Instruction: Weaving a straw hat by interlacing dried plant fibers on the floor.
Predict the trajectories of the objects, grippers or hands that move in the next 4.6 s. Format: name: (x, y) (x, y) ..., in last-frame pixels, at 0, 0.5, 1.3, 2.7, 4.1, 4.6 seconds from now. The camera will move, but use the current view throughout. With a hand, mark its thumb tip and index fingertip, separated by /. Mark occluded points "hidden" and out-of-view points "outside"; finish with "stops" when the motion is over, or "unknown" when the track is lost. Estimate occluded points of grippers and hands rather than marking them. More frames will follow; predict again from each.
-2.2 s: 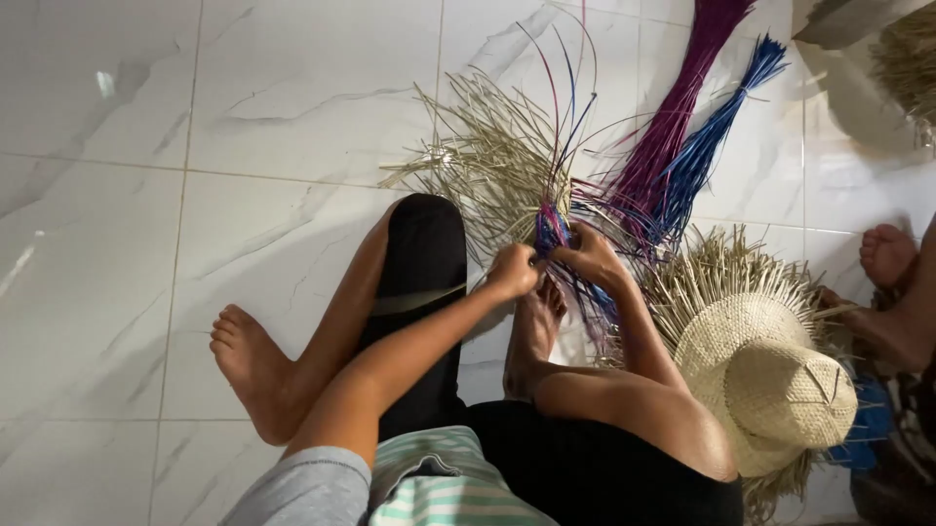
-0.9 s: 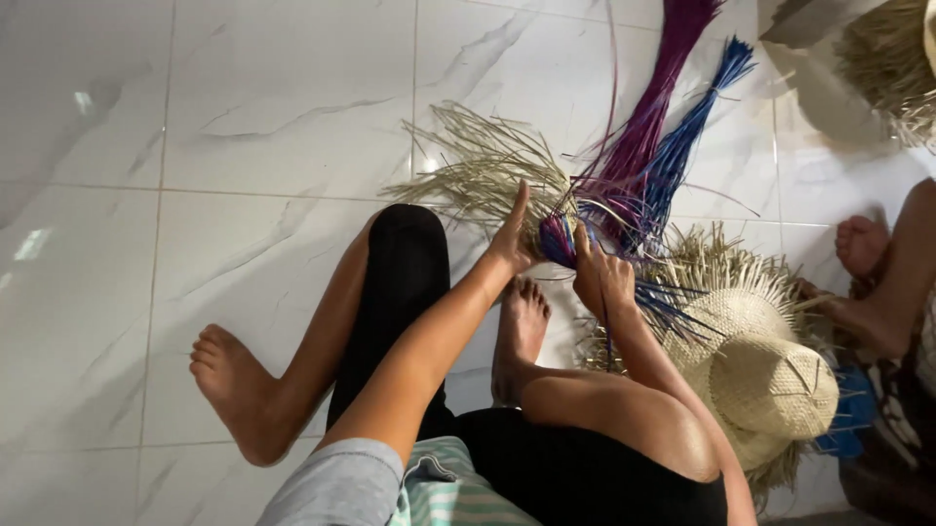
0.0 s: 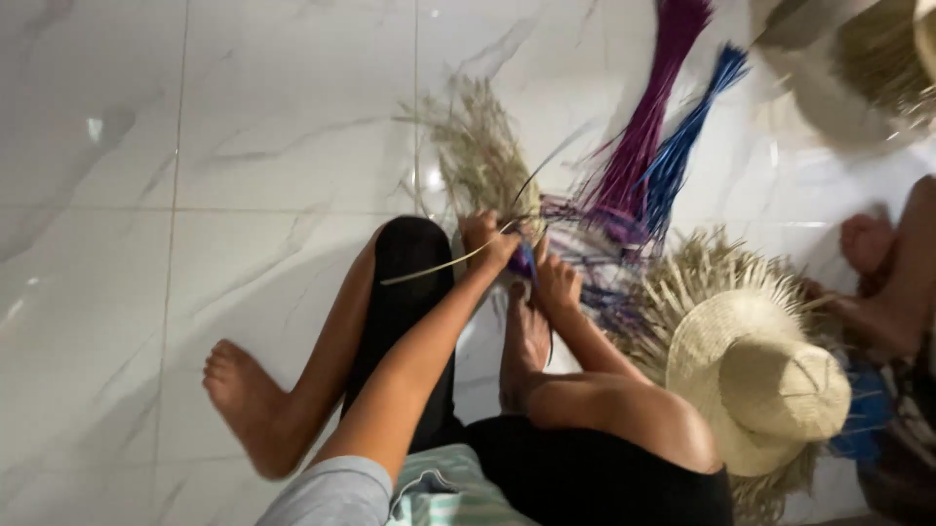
left hand: (519, 228)/(503, 225) (504, 215)/(490, 236) (508, 218)/(501, 251) (512, 256)/(496, 262) (511, 256)/(495, 266) (490, 260)/(492, 256)
right hand: (549, 267)/(545, 234) (586, 274)/(583, 259) (568, 346)/(585, 293) (547, 279)/(546, 266) (516, 249)/(516, 242) (461, 266)/(450, 254)

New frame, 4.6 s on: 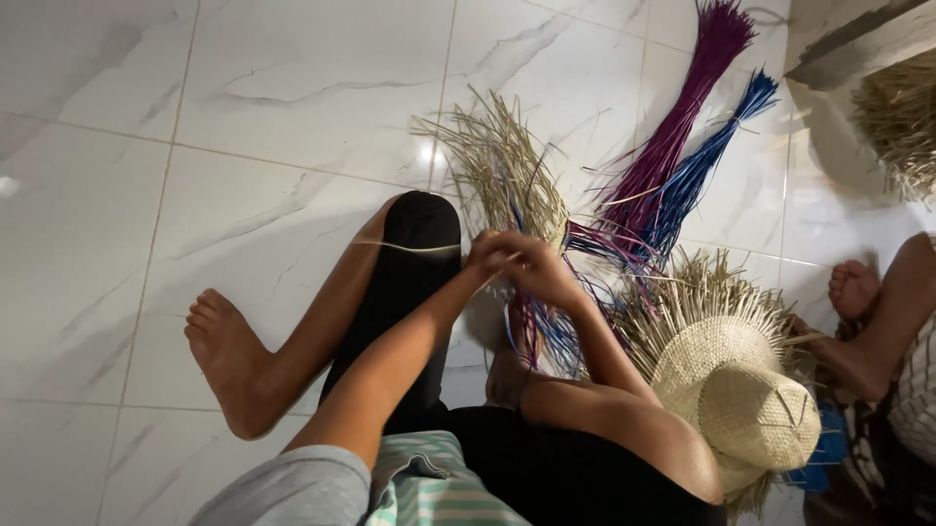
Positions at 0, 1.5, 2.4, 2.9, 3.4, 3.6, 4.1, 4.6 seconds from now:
right hand: (493, 261)/(484, 247) (518, 255)/(518, 251) (508, 243)/(509, 238) (522, 293)/(519, 289) (527, 279)/(522, 272) (515, 279)/(520, 279) (517, 242)/(516, 250) (514, 242)/(516, 235)

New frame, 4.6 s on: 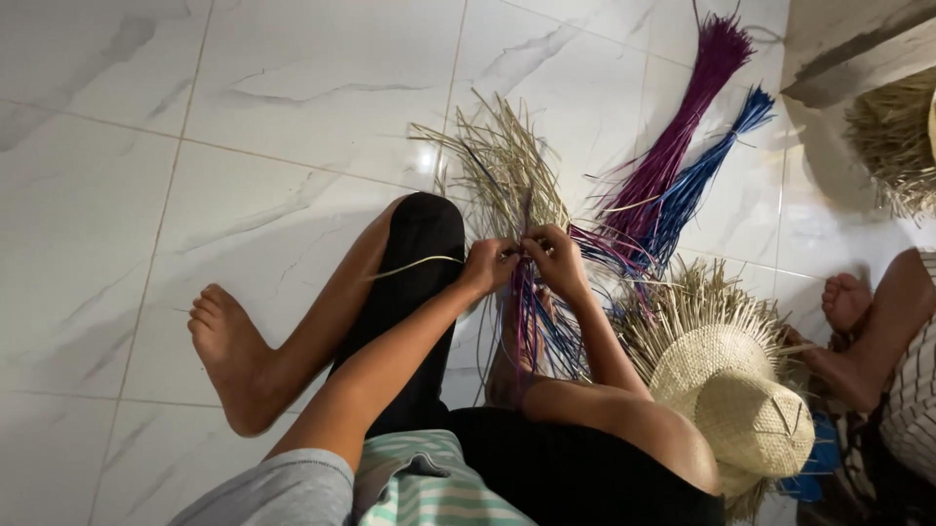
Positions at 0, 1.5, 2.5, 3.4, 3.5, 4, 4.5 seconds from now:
right hand: (523, 244)/(525, 237) (528, 249)/(529, 249) (530, 249)/(534, 245) (527, 274)/(527, 272) (531, 265)/(529, 264) (531, 260)/(533, 256) (531, 255)/(536, 250)

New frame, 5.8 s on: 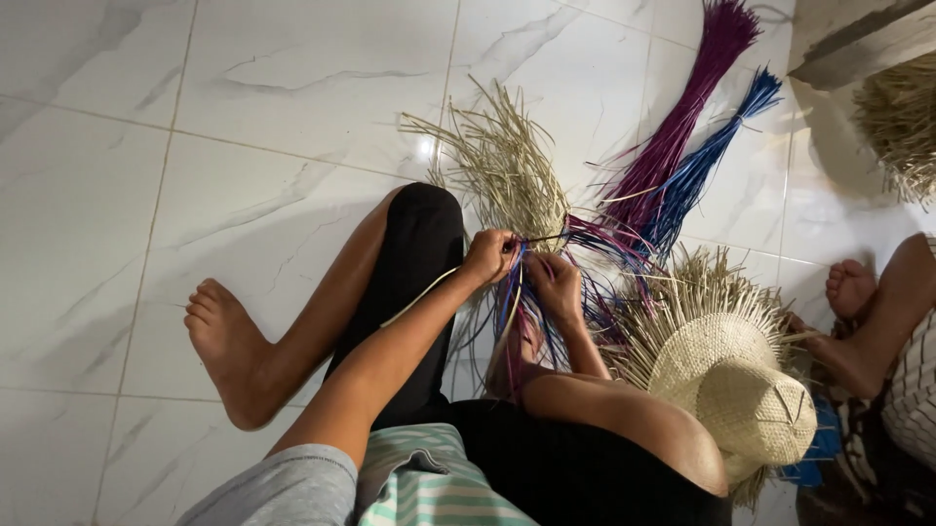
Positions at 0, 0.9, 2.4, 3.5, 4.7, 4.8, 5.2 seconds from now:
left hand: (516, 251)/(514, 258) (520, 247)/(524, 243) (525, 247)/(524, 250) (524, 250)/(526, 241) stops
right hand: (524, 264)/(526, 263) (530, 271)/(529, 263) (541, 232)/(541, 237) (532, 279)/(527, 266) (532, 237)/(535, 233) (528, 235)/(529, 230) (532, 273)/(537, 268)

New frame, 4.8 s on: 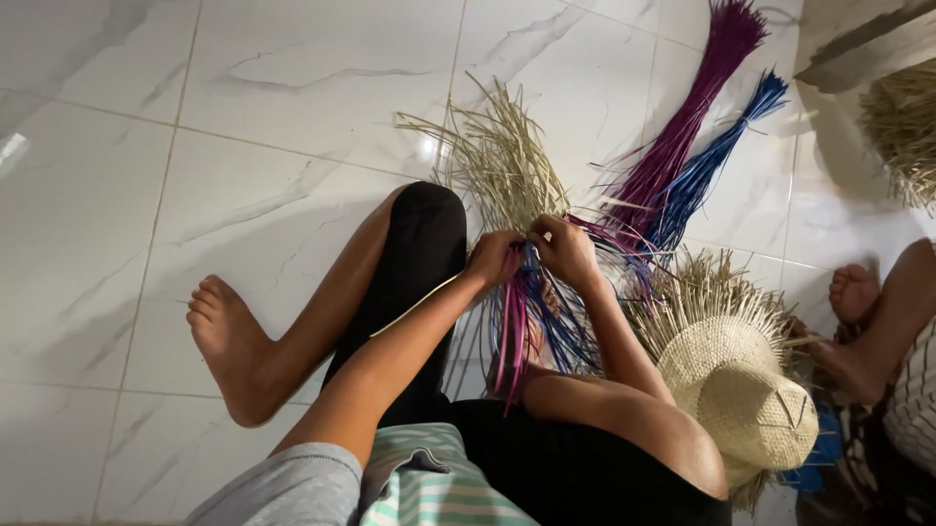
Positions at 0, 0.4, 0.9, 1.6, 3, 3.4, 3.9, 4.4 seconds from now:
partly woven straw hat with purple and blue strands: (532, 212) (531, 214) (530, 215) (532, 215) (534, 211) (527, 215) (537, 220) (553, 228)
left hand: (516, 253)/(525, 251) (521, 250)/(522, 244) (523, 251)/(523, 249) (526, 254)/(524, 253) (544, 230)/(528, 241) (527, 165)/(504, 193) (558, 263)/(520, 268) (560, 257)/(548, 257)
right hand: (530, 239)/(532, 234) (534, 277)/(540, 272) (538, 260)/(544, 263) (536, 268)/(543, 268) (517, 278)/(515, 252) (548, 324)/(544, 312) (577, 298)/(575, 289) (580, 354)/(587, 336)

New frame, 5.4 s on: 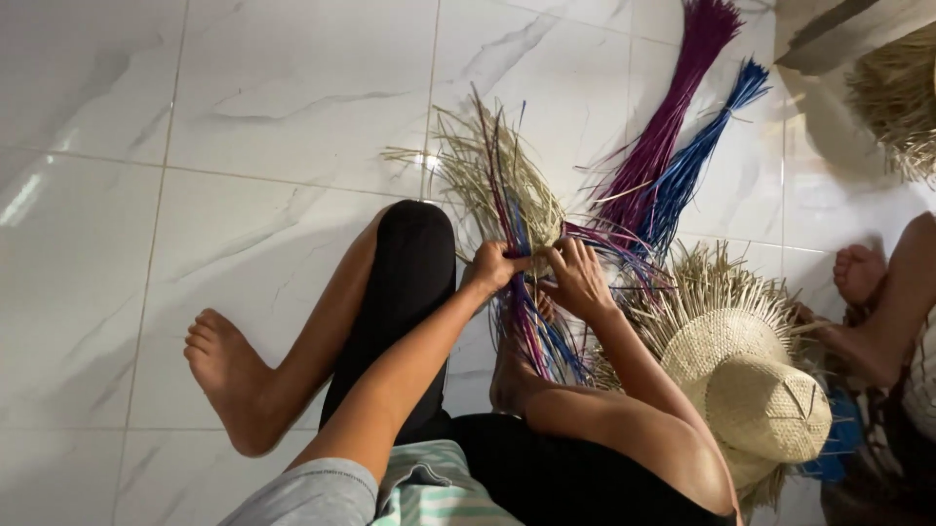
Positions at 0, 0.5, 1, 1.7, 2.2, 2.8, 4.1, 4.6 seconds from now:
left hand: (542, 256)/(530, 257) (531, 253)/(517, 260) (524, 256)/(517, 259) (529, 253)/(516, 257) (526, 252)/(509, 261) (510, 249)/(505, 252) (501, 256)/(500, 252) (503, 252)/(507, 248)
right hand: (541, 286)/(541, 251) (541, 251)/(538, 260) (585, 115)/(600, 103) (526, 253)/(522, 246) (529, 256)/(529, 246) (480, 259)/(475, 249) (539, 269)/(532, 258) (526, 202)/(537, 203)

